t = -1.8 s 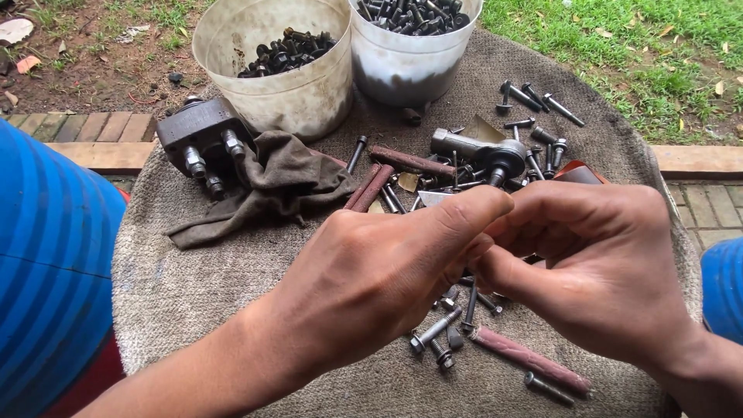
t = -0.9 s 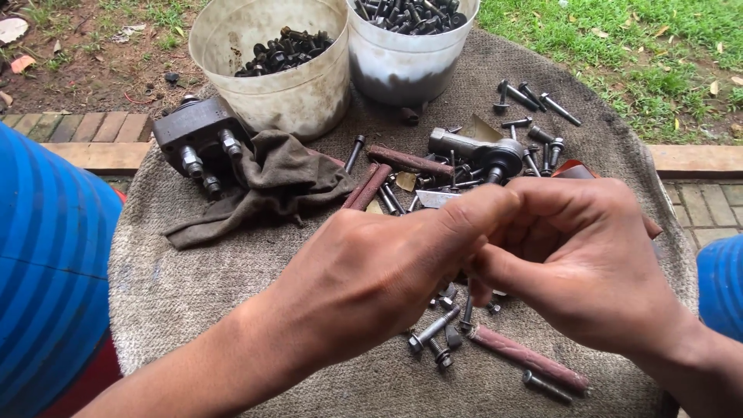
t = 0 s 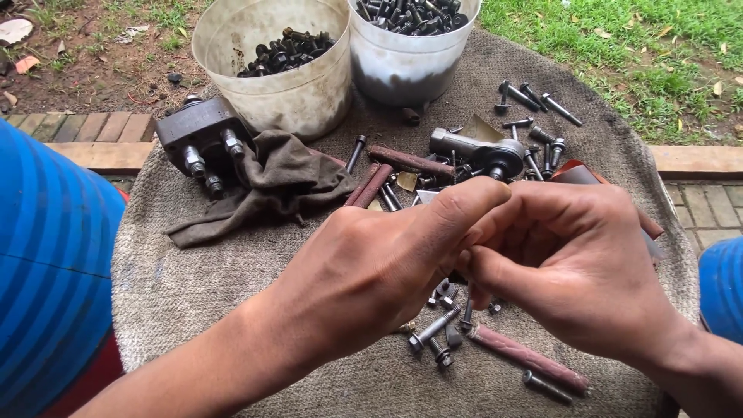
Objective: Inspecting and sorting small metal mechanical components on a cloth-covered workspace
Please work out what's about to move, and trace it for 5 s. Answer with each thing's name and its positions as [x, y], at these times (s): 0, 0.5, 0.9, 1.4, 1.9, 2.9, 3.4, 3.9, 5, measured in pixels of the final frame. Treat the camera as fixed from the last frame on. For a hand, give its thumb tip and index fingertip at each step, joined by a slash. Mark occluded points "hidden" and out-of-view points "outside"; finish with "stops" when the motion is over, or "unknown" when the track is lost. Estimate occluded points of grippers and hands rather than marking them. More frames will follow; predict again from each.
left hand: [458, 252]/[495, 200] [468, 264]/[508, 209] [458, 254]/[502, 206] [458, 259]/[498, 203] [463, 266]/[503, 212] [452, 258]/[513, 202] [453, 256]/[499, 202] [464, 271]/[496, 212] [468, 241]/[486, 186]
right hand: [454, 262]/[466, 257] [463, 253]/[485, 269] [464, 246]/[468, 245] [449, 272]/[454, 252] [467, 268]/[467, 273] [468, 273]/[477, 269] [481, 225]/[496, 207] [483, 298]/[473, 282] [463, 282]/[465, 269]

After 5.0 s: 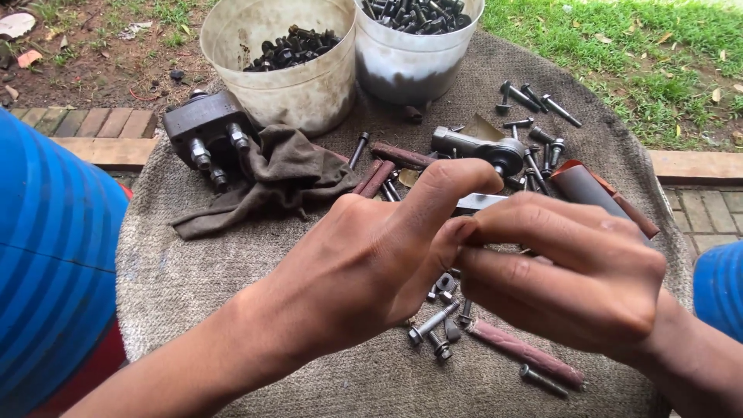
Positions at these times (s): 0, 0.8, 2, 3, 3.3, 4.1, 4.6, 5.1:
small steel linkage with threaded stud: hidden hidden [437, 244] [441, 227] [443, 221] hidden hidden [461, 216]
left hand: [467, 234]/[485, 180] [466, 246]/[498, 173] [476, 269]/[502, 224] [439, 256]/[473, 222] [457, 232]/[457, 218] [456, 238]/[473, 237] [449, 236]/[459, 244] [450, 222]/[428, 221]
right hand: [462, 273]/[464, 261] [468, 249]/[461, 225] [459, 254]/[476, 265] [457, 240]/[479, 233] [457, 241]/[461, 234] [457, 245]/[472, 236] [460, 231]/[482, 214] [467, 230]/[475, 215]

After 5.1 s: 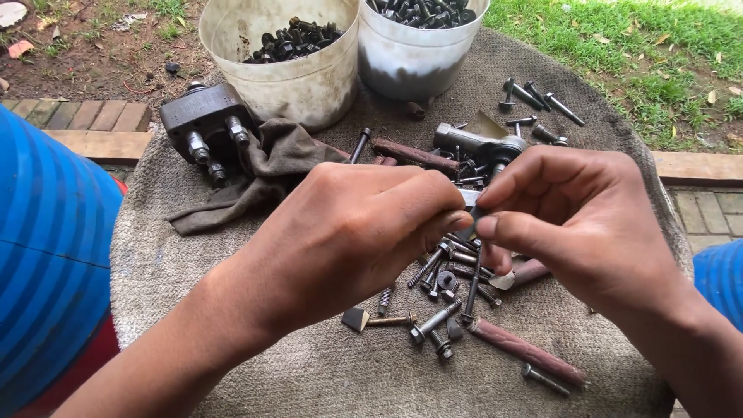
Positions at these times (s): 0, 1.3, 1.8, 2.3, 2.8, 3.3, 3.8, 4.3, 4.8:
small steel linkage with threaded stud: [470, 214] hidden [440, 202] [418, 182] [439, 195] [462, 209] [463, 233] [402, 198] [407, 201]
small flat grey piece: [454, 330] [454, 330] [454, 330] [454, 330] [454, 330] [454, 330] [454, 330] [458, 296] [462, 263]
left hand: [461, 219]/[438, 218] [479, 238]/[452, 231] [437, 202]/[429, 196] [408, 193]/[437, 171] [426, 175]/[450, 174] [450, 204]/[477, 211] [460, 241]/[457, 254] [396, 202]/[390, 206] [400, 210]/[394, 208]
right hand: [474, 228]/[482, 213] [458, 246]/[454, 237] [483, 193]/[473, 185] [479, 182]/[477, 140] [450, 203]/[460, 162] [458, 217]/[472, 196] [466, 241]/[492, 229] [455, 341]/[464, 328] [449, 331]/[473, 330]

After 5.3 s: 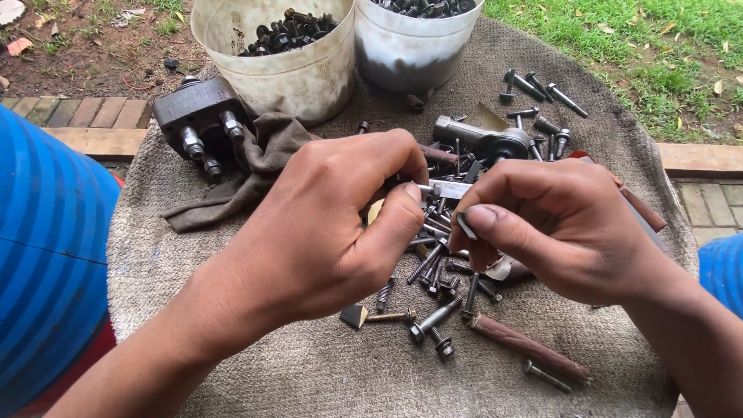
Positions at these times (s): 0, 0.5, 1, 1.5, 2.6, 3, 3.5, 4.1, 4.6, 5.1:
small steel linkage with threaded stud: [425, 188] [432, 204] [432, 205] [422, 204] [433, 216] [437, 221] [448, 207] [453, 198] [460, 211] [469, 228]
small flat grey piece: [466, 225] [453, 214] [483, 207] [435, 242] [431, 240] [448, 226] [484, 228] [468, 221] hidden hidden
left hand: [413, 192]/[409, 202] [435, 223]/[435, 222] [421, 211]/[395, 228] [412, 215]/[388, 222] [427, 253]/[394, 237] [438, 239]/[411, 229] [467, 243]/[472, 208] [460, 218]/[458, 206] [457, 224]/[469, 223] [461, 239]/[460, 241]
right hand: [468, 217]/[462, 234] [457, 232]/[452, 224] [474, 220]/[490, 204] [439, 250]/[432, 247] [440, 243]/[444, 240] [453, 228]/[451, 219] [499, 227]/[489, 217] [476, 224]/[479, 220] [470, 233]/[481, 223] [474, 240]/[503, 222]

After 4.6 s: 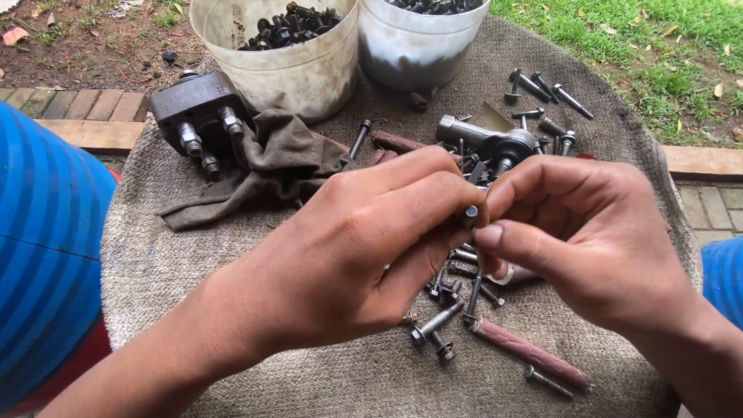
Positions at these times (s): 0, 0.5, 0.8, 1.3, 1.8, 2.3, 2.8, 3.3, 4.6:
small steel linkage with threaded stud: [469, 215] [478, 231] [480, 232] [485, 244] [476, 253] [479, 276] [473, 262] [478, 251] [476, 217]
left hand: [466, 227]/[479, 227] [469, 244]/[469, 245] [472, 243]/[466, 250] [482, 255]/[499, 240] [457, 250]/[475, 253] [433, 272]/[480, 281] [463, 261]/[482, 265] [472, 265]/[480, 259] [480, 243]/[471, 226]
right hand: [476, 236]/[486, 226] [479, 243]/[510, 225] [481, 242]/[523, 227] [492, 198]/[513, 184] [494, 254]/[495, 245] [476, 283]/[505, 270] [487, 268]/[524, 239] [485, 267]/[530, 246] [482, 238]/[540, 221]

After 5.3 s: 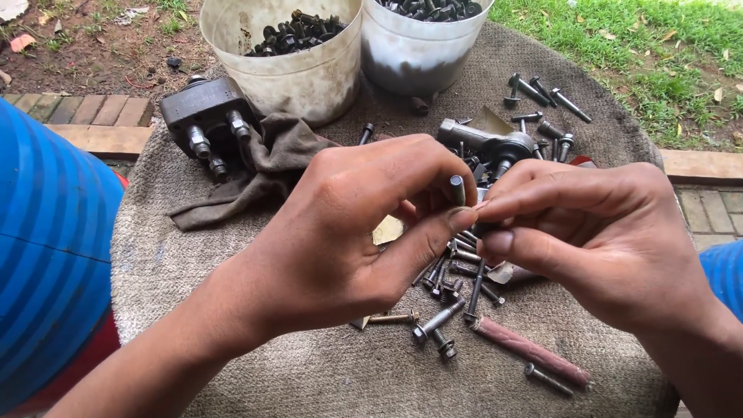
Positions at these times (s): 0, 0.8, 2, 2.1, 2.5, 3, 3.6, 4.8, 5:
small steel linkage with threaded stud: [457, 190] [452, 186] [454, 186] [457, 189] [463, 199] [472, 208] [480, 215] [477, 210] [469, 204]
left hand: [468, 216]/[460, 207] [463, 211]/[460, 206] [466, 210]/[460, 203] [467, 211]/[462, 203] [469, 215]/[466, 205] [469, 219]/[468, 217] [471, 224]/[466, 229] [470, 224]/[464, 223] [468, 220]/[461, 216]
right hand: [486, 247]/[475, 218] [498, 240]/[514, 231] [490, 233]/[490, 222] [485, 241]/[484, 223] [481, 235]/[482, 211] [474, 234]/[488, 223] [469, 239]/[502, 223] [479, 230]/[519, 210] [473, 234]/[515, 214]

